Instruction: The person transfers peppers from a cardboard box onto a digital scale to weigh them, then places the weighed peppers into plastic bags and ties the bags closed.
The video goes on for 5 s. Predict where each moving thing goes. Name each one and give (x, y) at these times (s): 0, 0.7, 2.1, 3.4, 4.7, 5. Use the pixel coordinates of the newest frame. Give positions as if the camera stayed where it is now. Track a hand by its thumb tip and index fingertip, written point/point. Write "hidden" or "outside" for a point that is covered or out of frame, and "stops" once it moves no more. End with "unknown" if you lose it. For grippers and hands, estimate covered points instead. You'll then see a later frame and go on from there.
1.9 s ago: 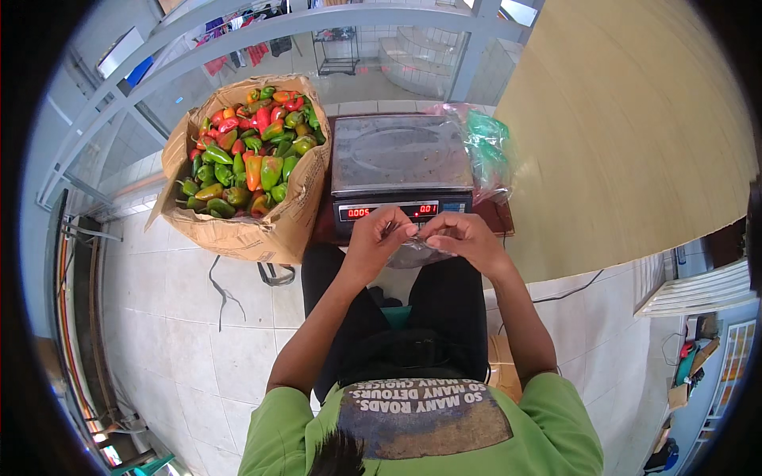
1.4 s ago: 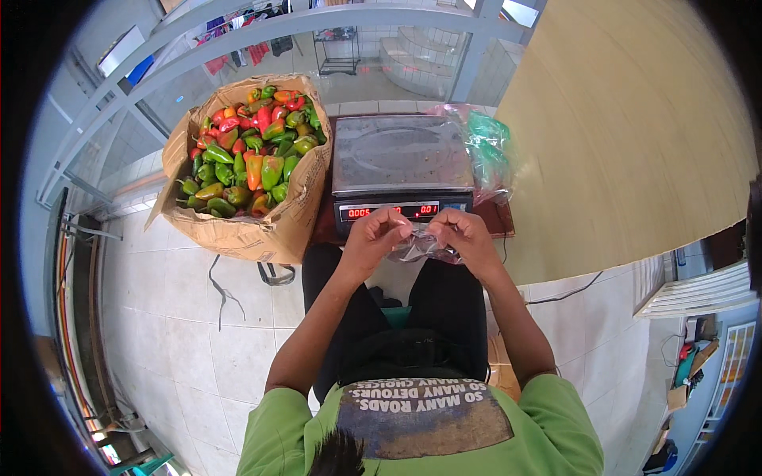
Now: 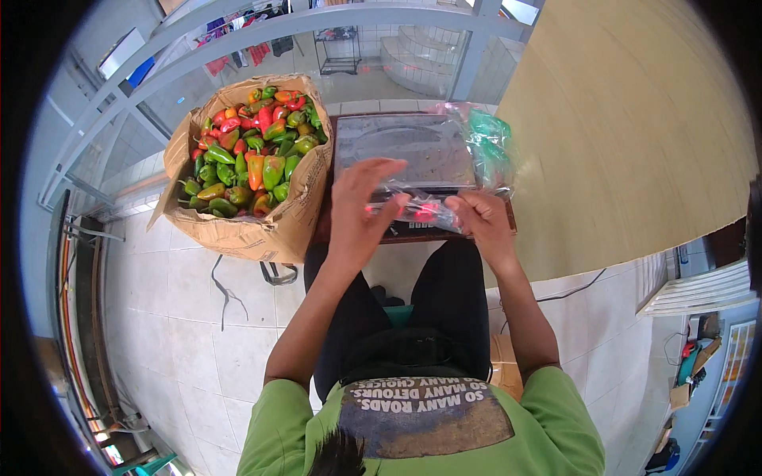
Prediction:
clear plastic bag: (423, 209) (431, 226) (406, 250) (412, 252) (412, 218) (411, 216)
left hand: (403, 190)/(397, 172) (421, 218)/(416, 218) (391, 205)/(401, 221) (380, 230)/(384, 232) (381, 223)/(390, 208) (380, 222)/(387, 204)
right hand: (452, 196)/(459, 217) (445, 198)/(443, 208) (444, 217)/(440, 227) (446, 257)/(448, 248) (435, 212)/(441, 196) (446, 218)/(446, 201)

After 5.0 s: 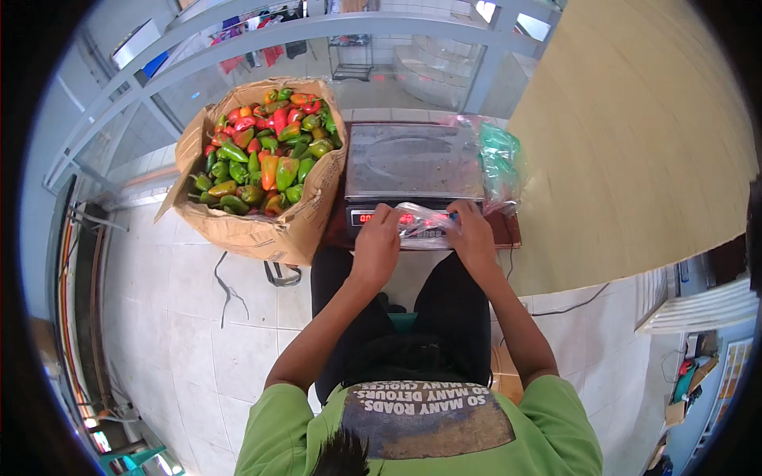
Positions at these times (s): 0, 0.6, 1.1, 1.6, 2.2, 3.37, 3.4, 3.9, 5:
clear plastic bag: (423, 225) (443, 217) (461, 220) (472, 222) (477, 225) (479, 233) (479, 233) (484, 233) (493, 231)
large yellow-green pepper: (287, 173) (287, 173) hidden hidden hidden (436, 179) (437, 178) (432, 166) (423, 168)
small green pepper: (305, 169) (305, 169) hidden hidden hidden (406, 150) (407, 151) (401, 158) (401, 155)
left hand: (393, 229)/(401, 212) (359, 190)/(360, 173) (314, 174)/(307, 155) (305, 168)/(288, 156) (307, 151)/(284, 132) (414, 154)/(391, 142) (417, 154)/(394, 140) (436, 178)/(425, 158) (279, 143)/(274, 130)
right hand: (457, 229)/(458, 213) (468, 220)/(474, 215) (481, 224)/(485, 221) (493, 227)/(494, 219) (498, 228)/(500, 228) (500, 237)/(506, 239) (500, 237)/(505, 239) (504, 238)/(509, 240) (511, 237)/(516, 238)

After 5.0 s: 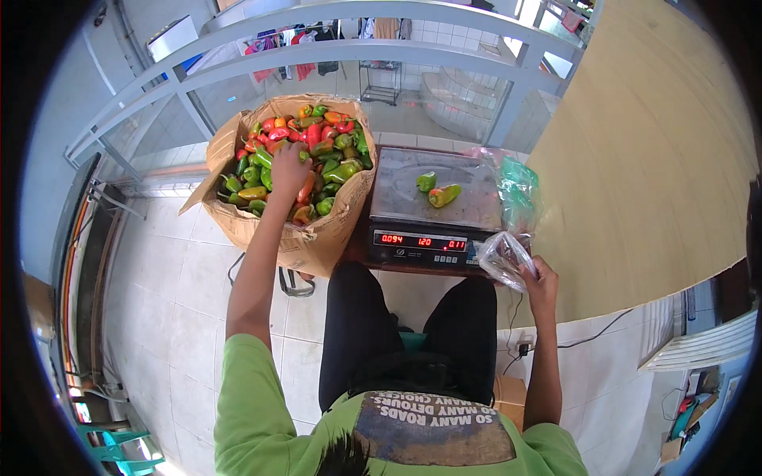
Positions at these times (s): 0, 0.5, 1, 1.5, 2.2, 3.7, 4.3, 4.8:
long red pepper: (314, 134) (314, 134) (324, 131) (426, 140) (448, 176) stops
small red-orange pepper: hidden hidden hidden hidden hidden hidden (317, 139) (416, 199)
left hand: (309, 158)/(305, 145) (314, 136)/(297, 123) (332, 139)/(318, 129) (421, 146)/(419, 131) (446, 177)/(443, 163) (296, 163)/(290, 156) (326, 146)/(319, 138) (419, 191)/(404, 183)
right hand: (522, 266)/(526, 267) (518, 270)/(523, 270) (519, 272)/(526, 272) (522, 267)/(527, 271) (527, 273)/(531, 275) (529, 265)/(534, 271) (530, 270)/(534, 272) (535, 271)/(539, 276)

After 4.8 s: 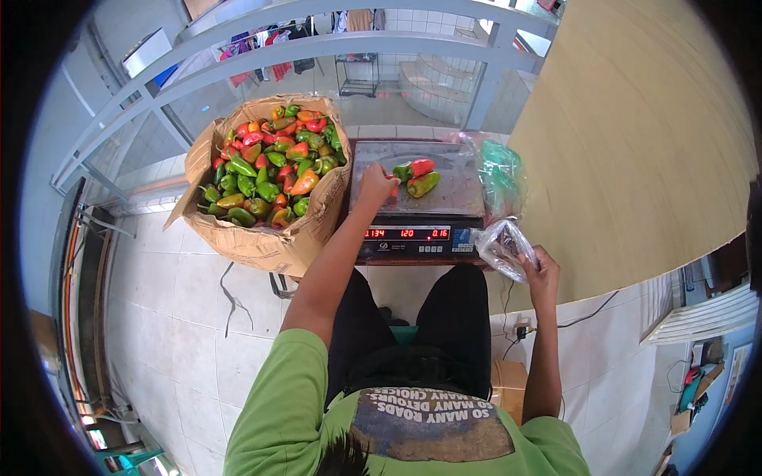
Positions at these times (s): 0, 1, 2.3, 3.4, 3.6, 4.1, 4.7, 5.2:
clear plastic bag: (504, 249) (503, 246) (503, 245) (502, 242) (486, 246) (399, 259) (396, 251) (400, 244)
large yellow-green pepper: (423, 184) (423, 184) (423, 184) (423, 184) (423, 184) (423, 184) (422, 186) (448, 178)
left hand: (397, 182)/(381, 175) (401, 187)/(383, 175) (298, 131)/(286, 128) (379, 192)/(363, 181) (399, 206)/(387, 190) (383, 259)/(377, 250) (380, 249)/(373, 240) (381, 241)/(380, 232)
right hand: (522, 254)/(526, 259) (521, 252)/(526, 257) (521, 251)/(525, 255) (521, 248)/(525, 253) (508, 253)/(510, 250) (424, 222)/(424, 210) (417, 196)/(424, 174) (451, 180)/(453, 168)

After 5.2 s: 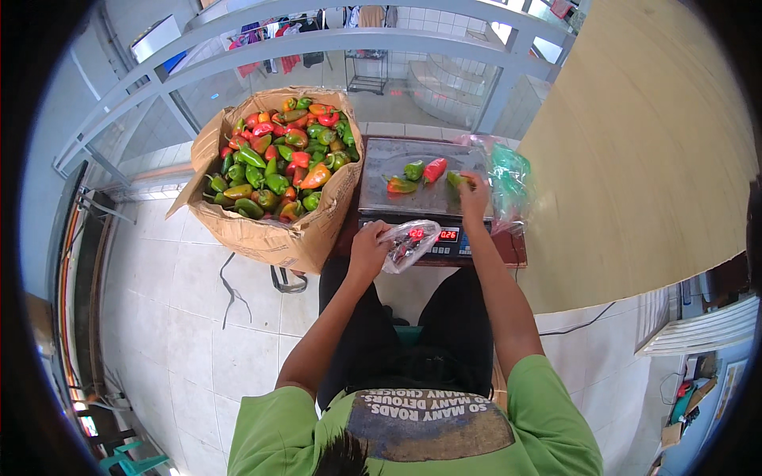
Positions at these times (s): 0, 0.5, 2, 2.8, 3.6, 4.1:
clear plastic bag: (408, 244) (416, 242) (404, 244) (403, 246) (388, 258) (385, 253)
large yellow-green pepper: (457, 181) (448, 237) (402, 247) hidden hidden hidden
long red pepper: (435, 169) (435, 169) (430, 170) (427, 232) (382, 260) hidden
left hand: (389, 240)/(389, 231) (406, 234)/(407, 224) (384, 239)/(390, 245) (385, 230)/(388, 233) (364, 237)/(369, 252) (365, 231)/(369, 246)
right hand: (460, 183)/(463, 171) (467, 231)/(459, 217) (433, 188)/(431, 177) (435, 236)/(440, 215) (411, 175)/(401, 162) (403, 188)/(405, 165)

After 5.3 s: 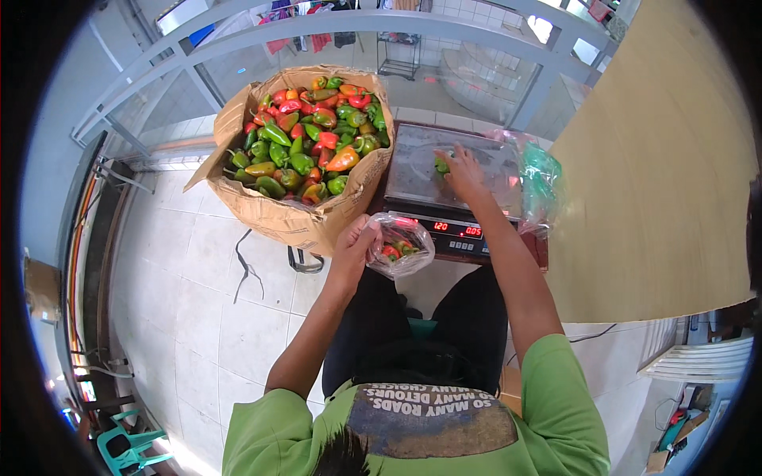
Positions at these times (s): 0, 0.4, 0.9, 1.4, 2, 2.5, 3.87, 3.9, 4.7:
clear plastic bag: (399, 244) (405, 243) (423, 245) (418, 240) (442, 254) (469, 231) (473, 235) (472, 234) (479, 212)
large yellow-green pepper: hidden hidden hidden hidden hidden (467, 287) (484, 281) (480, 281) hidden
small green pepper: (442, 164) (461, 172) (430, 244) (407, 243) (428, 248) (449, 254) (457, 255) (455, 256) hidden
long red pepper: (391, 251) hidden hidden hidden (436, 278) (438, 280) (450, 279) (448, 280) hidden
left hand: (375, 222)/(379, 237) (382, 219)/(387, 233) (416, 223)/(418, 229) (396, 213)/(397, 216) (435, 244)/(439, 214) (461, 228)/(470, 238) (474, 229)/(480, 241) (474, 228)/(477, 241) (467, 237)/(470, 225)
right hand: (451, 166)/(441, 148) (458, 182)/(465, 163) (427, 263)/(430, 234) (423, 245)/(432, 237) (449, 236)/(448, 218) (530, 178)/(537, 156) (468, 198)/(456, 199) (467, 200)/(455, 202) (442, 270)/(434, 235)

